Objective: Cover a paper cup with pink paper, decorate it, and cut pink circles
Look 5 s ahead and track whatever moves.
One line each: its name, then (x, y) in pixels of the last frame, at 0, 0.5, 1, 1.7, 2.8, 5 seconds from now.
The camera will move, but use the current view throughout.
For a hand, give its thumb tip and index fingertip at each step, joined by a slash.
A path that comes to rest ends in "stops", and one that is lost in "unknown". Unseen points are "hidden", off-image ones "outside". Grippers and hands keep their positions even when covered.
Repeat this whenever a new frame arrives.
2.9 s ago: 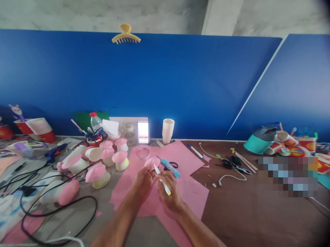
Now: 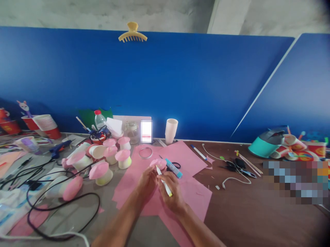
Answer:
white marker with yellow end: (164, 181) (164, 181) (166, 179) (166, 179) (167, 180) (173, 184)
right hand: (161, 180)/(156, 179) (161, 180)/(156, 179) (163, 180)/(159, 176) (163, 180)/(159, 177) (164, 180)/(159, 176) (168, 178)/(164, 170)

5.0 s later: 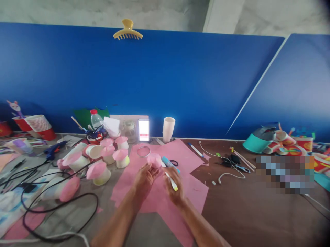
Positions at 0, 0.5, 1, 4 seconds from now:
white marker with yellow end: (171, 181) (165, 178) stops
right hand: (166, 175)/(162, 168) (161, 177)/(156, 171) stops

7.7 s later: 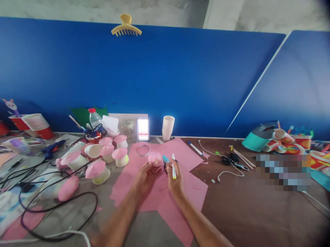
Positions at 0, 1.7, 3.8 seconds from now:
white marker with yellow end: (174, 167) (176, 165) (165, 176)
domed pink paper craft piece: (155, 159) (165, 175) (155, 162)
left hand: (154, 162)/(152, 164) (164, 170)/(165, 171) (154, 161)/(154, 165)
right hand: (169, 166)/(167, 159) (170, 163)/(169, 160) (160, 175)/(153, 171)

